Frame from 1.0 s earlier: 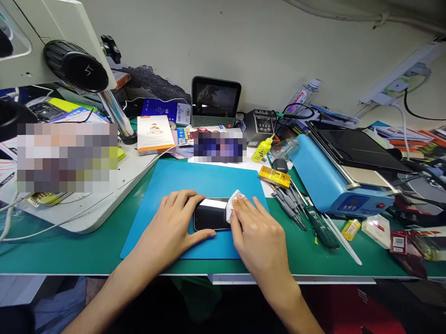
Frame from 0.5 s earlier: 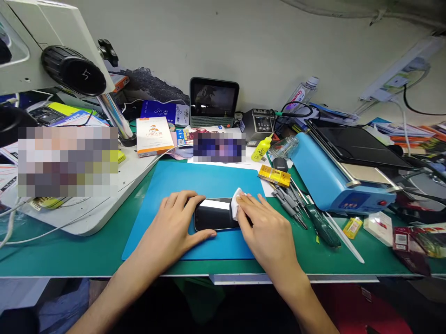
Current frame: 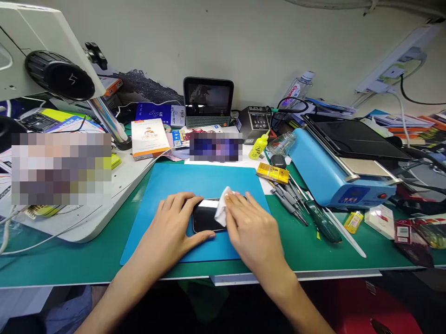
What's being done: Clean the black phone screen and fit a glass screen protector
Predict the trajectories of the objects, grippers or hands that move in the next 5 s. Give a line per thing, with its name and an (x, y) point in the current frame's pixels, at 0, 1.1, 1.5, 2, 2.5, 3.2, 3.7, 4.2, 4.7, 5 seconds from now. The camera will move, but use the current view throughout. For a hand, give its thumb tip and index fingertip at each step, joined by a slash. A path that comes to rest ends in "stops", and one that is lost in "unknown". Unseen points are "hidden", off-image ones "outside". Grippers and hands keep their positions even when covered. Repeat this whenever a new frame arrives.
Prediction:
black smartphone: (218, 216) (210, 216) (209, 217) (213, 216) (208, 219) (208, 216) (217, 215) stops
white cleaning cloth: (223, 206) (218, 208) (216, 207) (219, 205) (217, 209) (216, 206) (227, 208) (236, 204) (207, 209) (232, 212)
right hand: (230, 207)/(223, 195) (221, 211)/(214, 198) (221, 209)/(212, 197) (226, 208)/(217, 197) (222, 217)/(216, 201) (216, 217)/(213, 200) (226, 217)/(229, 200) (239, 210)/(234, 196) (208, 217)/(205, 201) (232, 216)/(232, 205)

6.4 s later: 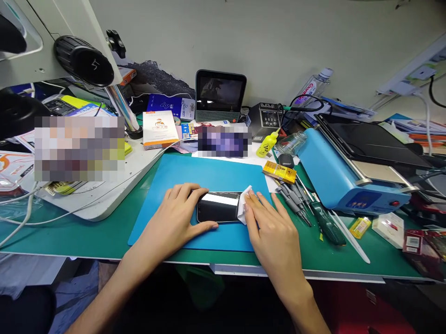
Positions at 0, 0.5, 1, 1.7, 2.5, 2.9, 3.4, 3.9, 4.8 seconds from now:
black smartphone: (224, 208) (220, 209) (211, 209) (210, 209) (228, 208) (226, 208) (226, 209) (216, 208) (225, 209)
white cleaning cloth: (243, 204) (227, 198) (218, 196) (218, 197) (208, 199) (244, 201) (221, 202) (223, 200) (228, 198)
left hand: (216, 222)/(209, 192) (217, 222)/(210, 192) (212, 219)/(210, 193) (212, 218)/(210, 192) (206, 213)/(209, 192) (217, 222)/(210, 191) stops
right hand: (249, 208)/(245, 194) (230, 203)/(227, 190) (218, 203)/(215, 190) (218, 204)/(216, 190) (205, 206)/(206, 189) (248, 207)/(247, 189) (222, 209)/(218, 193) (225, 204)/(221, 190) (227, 192)/(227, 193)

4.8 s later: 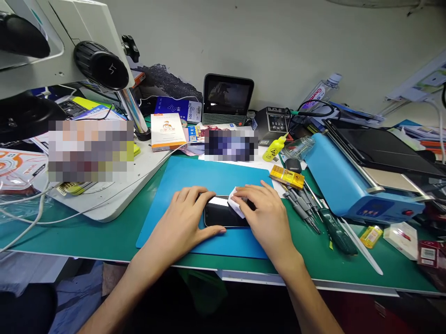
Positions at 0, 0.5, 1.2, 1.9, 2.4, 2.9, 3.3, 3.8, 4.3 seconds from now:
black smartphone: (231, 213) (232, 212) (229, 195) (224, 205) (224, 205) (218, 207) (218, 210) (225, 207) (229, 205)
white cleaning cloth: (236, 202) (240, 199) (277, 197) stops
left hand: (224, 227)/(217, 195) (224, 227)/(218, 195) (233, 207)/(223, 168) (257, 181)/(245, 191) (206, 172)/(204, 182) (204, 208)/(202, 190) (209, 218)/(202, 192) stops
right hand: (234, 196)/(234, 198) (239, 190)/(239, 195) (254, 214)/(250, 190) (271, 206)/(263, 189) (222, 190)/(215, 190) (208, 188)/(208, 189) (208, 188)/(208, 189) (211, 185)/(207, 188) (212, 186)/(206, 187)

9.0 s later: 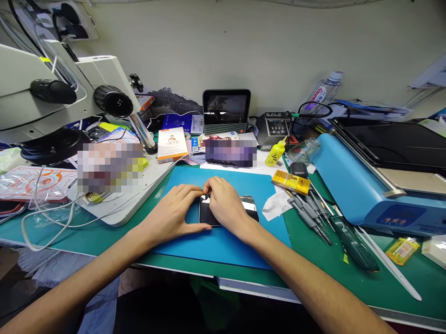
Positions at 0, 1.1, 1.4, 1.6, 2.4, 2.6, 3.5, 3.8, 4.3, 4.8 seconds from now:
black smartphone: (229, 211) (225, 211) (230, 212) (230, 212) (230, 212) (230, 212) (230, 211) (236, 205) (233, 205) (234, 203)
yellow squeeze bottle: (275, 153) (275, 153) (275, 153) (275, 153) (275, 153) (275, 153) (275, 153) (275, 153) (276, 150) (264, 188)
clear glass screen protector: hidden (222, 200) (221, 191) (206, 184) (187, 190) (184, 193) (178, 180) stops
small metal razor blade: hidden (223, 185) (245, 171) (262, 165) (254, 169) (252, 169) (290, 159) (285, 160) (278, 161) (270, 161)
left hand: (210, 226)/(207, 197) (211, 220)/(210, 194) (211, 210)/(210, 181) (191, 197)/(187, 160) (164, 205)/(196, 211) (164, 202)/(191, 211) (220, 228)/(222, 194) (226, 222)/(227, 190) (214, 217)/(214, 191) (215, 215)/(214, 191)
right hand: (215, 191)/(204, 194) (227, 179)/(221, 173) (252, 164)/(249, 156) (269, 157)/(270, 148) (259, 162)/(257, 153) (257, 162)/(254, 153) (299, 153)/(292, 147) (289, 165)/(297, 151) (272, 149)/(277, 144) (261, 195)/(268, 181)

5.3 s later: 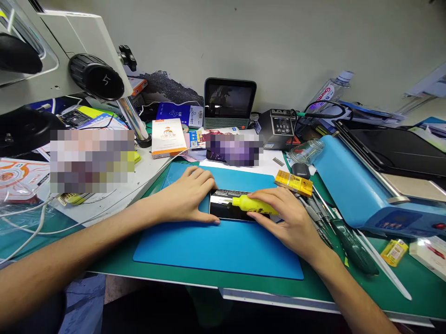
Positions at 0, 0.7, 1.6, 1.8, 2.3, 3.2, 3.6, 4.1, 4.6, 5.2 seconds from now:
white cleaning cloth: (282, 210) (282, 210) (282, 210) (282, 210) (282, 210) (282, 210) (279, 208) (279, 210) (270, 214) (261, 222)
yellow squeeze bottle: (255, 204) (261, 207) (299, 217) (302, 218) (313, 183) (270, 147) stops
right hand: (252, 211)/(248, 197) (258, 212)/(253, 201) (293, 221)/(293, 208) (296, 223)/(296, 209) (312, 175)/(306, 165) (268, 146)/(275, 135) (288, 213)/(284, 205) (286, 204)/(281, 203) (282, 220)/(277, 213) (269, 250)/(266, 217)

